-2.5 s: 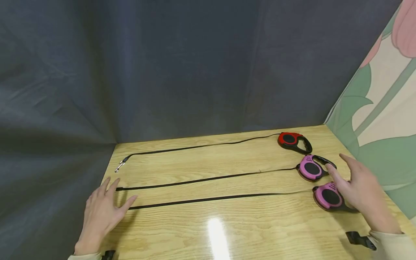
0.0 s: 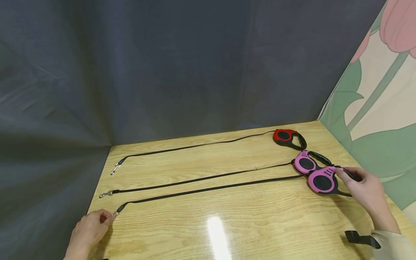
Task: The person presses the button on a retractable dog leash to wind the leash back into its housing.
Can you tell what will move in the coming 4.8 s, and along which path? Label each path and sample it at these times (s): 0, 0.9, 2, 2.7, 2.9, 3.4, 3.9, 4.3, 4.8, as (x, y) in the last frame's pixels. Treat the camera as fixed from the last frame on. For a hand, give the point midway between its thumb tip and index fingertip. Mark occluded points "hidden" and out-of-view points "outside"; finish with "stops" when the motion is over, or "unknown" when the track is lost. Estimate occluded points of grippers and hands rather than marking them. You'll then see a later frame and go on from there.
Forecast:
left hand: (118, 220) (114, 220) (95, 207) (85, 208) (83, 208) (84, 207) (84, 206) (86, 206) (91, 204)
right hand: (344, 170) (342, 173) (342, 175) (347, 179) (348, 179) (351, 178) (343, 173) (340, 173) (336, 172)

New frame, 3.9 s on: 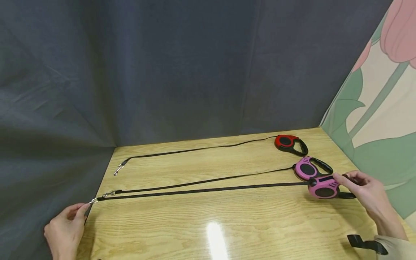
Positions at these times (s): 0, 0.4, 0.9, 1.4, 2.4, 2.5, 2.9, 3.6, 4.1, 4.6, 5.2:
pink retractable dog leash: (324, 188) (321, 187) (319, 187) (316, 187) (309, 185) (309, 185) (306, 184) (302, 186) (301, 187) (299, 187) (296, 189)
left hand: (87, 205) (89, 205) (94, 203) (101, 201) (108, 199) (109, 199) (112, 198) (115, 198) (117, 198) stops
right hand: (343, 179) (340, 178) (336, 178) (334, 177) (327, 175) (326, 175) (324, 175) (320, 176) (318, 176) (316, 177) (313, 178)

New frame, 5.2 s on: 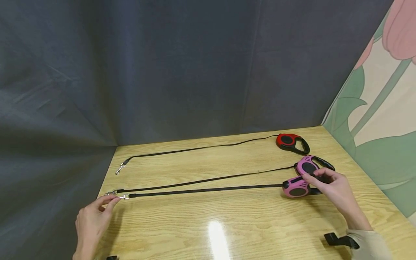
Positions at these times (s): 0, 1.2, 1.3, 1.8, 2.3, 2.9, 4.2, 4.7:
pink retractable dog leash: (297, 188) (293, 188) (291, 188) (289, 189) (286, 189) (285, 189) (280, 190) (279, 190)
left hand: (122, 198) (126, 198) (127, 198) (130, 198) (133, 198) (136, 198) stops
right hand: (314, 177) (310, 178) (309, 178) (306, 179) (303, 179) (301, 180) (296, 180) (295, 181)

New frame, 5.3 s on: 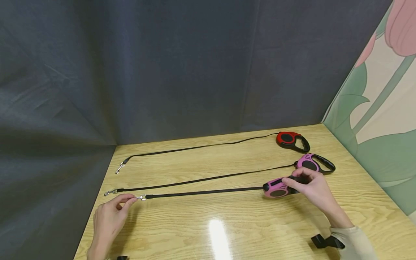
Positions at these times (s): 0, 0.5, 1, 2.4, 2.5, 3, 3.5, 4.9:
pink retractable dog leash: (277, 188) (275, 189) (273, 189) (266, 191) (265, 191) (264, 193) (261, 193) (255, 195)
left hand: (141, 198) (142, 198) (143, 198) (148, 199) (148, 198) (150, 199) (152, 200) (158, 201)
right hand: (292, 180) (290, 181) (288, 181) (280, 183) (280, 183) (278, 185) (275, 185) (268, 187)

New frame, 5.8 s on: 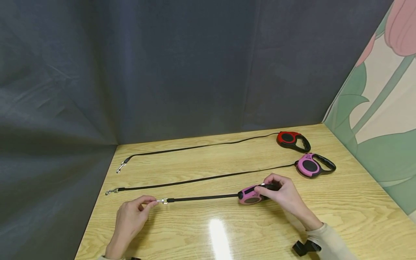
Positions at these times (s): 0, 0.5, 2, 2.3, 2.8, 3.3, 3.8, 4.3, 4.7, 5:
pink retractable dog leash: (251, 196) (249, 197) (244, 197) (243, 197) (240, 197) (237, 198) (234, 199) (232, 199) (229, 200) (227, 201)
left hand: (162, 202) (165, 202) (169, 203) (169, 203) (171, 204) (173, 204) (175, 205) (177, 205) (181, 206) (185, 207)
right hand: (264, 188) (263, 189) (258, 191) (255, 190) (253, 191) (250, 192) (248, 192) (245, 193) (242, 194) (241, 195)

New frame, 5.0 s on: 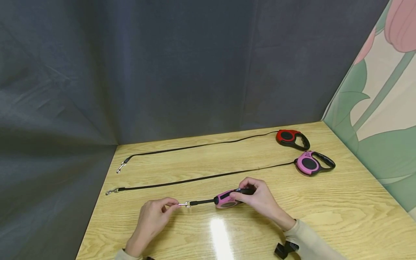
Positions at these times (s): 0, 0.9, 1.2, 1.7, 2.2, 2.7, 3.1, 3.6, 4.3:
pink retractable dog leash: (226, 200) (224, 202) (223, 202) (222, 203) (222, 202) (222, 202) (221, 202) (220, 201) (216, 199)
left hand: (185, 206) (191, 208) (193, 208) (194, 208) (195, 209) (198, 211) (206, 208) (217, 203) (213, 200)
right hand: (240, 194) (237, 196) (236, 196) (235, 196) (235, 196) (236, 195) (235, 193) (234, 191) (231, 189)

